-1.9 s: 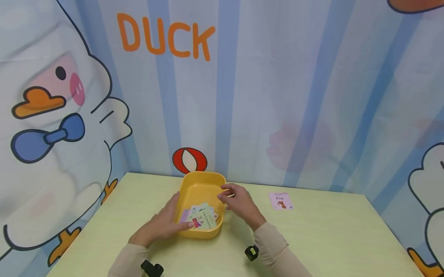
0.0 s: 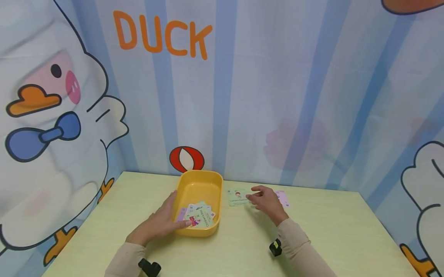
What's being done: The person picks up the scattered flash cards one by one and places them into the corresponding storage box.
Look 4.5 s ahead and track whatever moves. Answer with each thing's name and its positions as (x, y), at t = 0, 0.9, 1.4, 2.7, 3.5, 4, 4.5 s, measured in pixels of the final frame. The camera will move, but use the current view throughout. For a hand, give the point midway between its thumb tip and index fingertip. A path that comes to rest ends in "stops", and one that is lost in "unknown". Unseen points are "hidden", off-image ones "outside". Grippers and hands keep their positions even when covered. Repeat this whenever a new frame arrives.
right hand: (246, 188) (255, 186) (260, 185) (268, 185) (268, 193) (268, 194) (269, 189)

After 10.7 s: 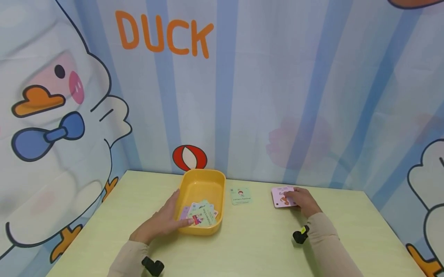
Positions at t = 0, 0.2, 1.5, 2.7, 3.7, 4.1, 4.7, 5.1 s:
pink flash card: (284, 197) (285, 197) (286, 194) (277, 192) (266, 191) (260, 191) (251, 189) (244, 188)
right hand: (281, 188) (281, 188) (282, 185) (274, 182) (263, 181) (258, 181) (250, 179) (244, 177)

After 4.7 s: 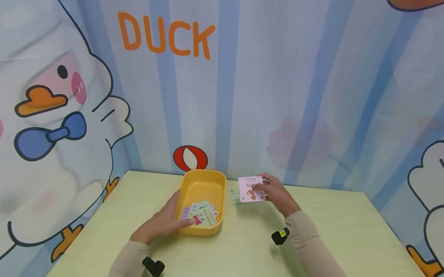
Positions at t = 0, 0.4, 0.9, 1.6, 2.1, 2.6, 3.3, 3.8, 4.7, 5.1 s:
pink flash card: (251, 189) (245, 188) (235, 189) (222, 193) (218, 194) (215, 195) (211, 196) (209, 196) (206, 198) (205, 203)
right hand: (250, 179) (244, 178) (234, 178) (223, 181) (220, 182) (217, 184) (213, 184) (212, 185) stops

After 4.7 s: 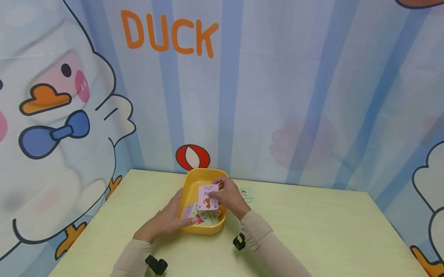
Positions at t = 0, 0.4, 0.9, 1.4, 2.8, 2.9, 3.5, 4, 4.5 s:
pink flash card: (209, 197) (207, 202) (205, 208) stops
right hand: (212, 186) (213, 186) (218, 183) (231, 181) (246, 182) (246, 181) (244, 180) stops

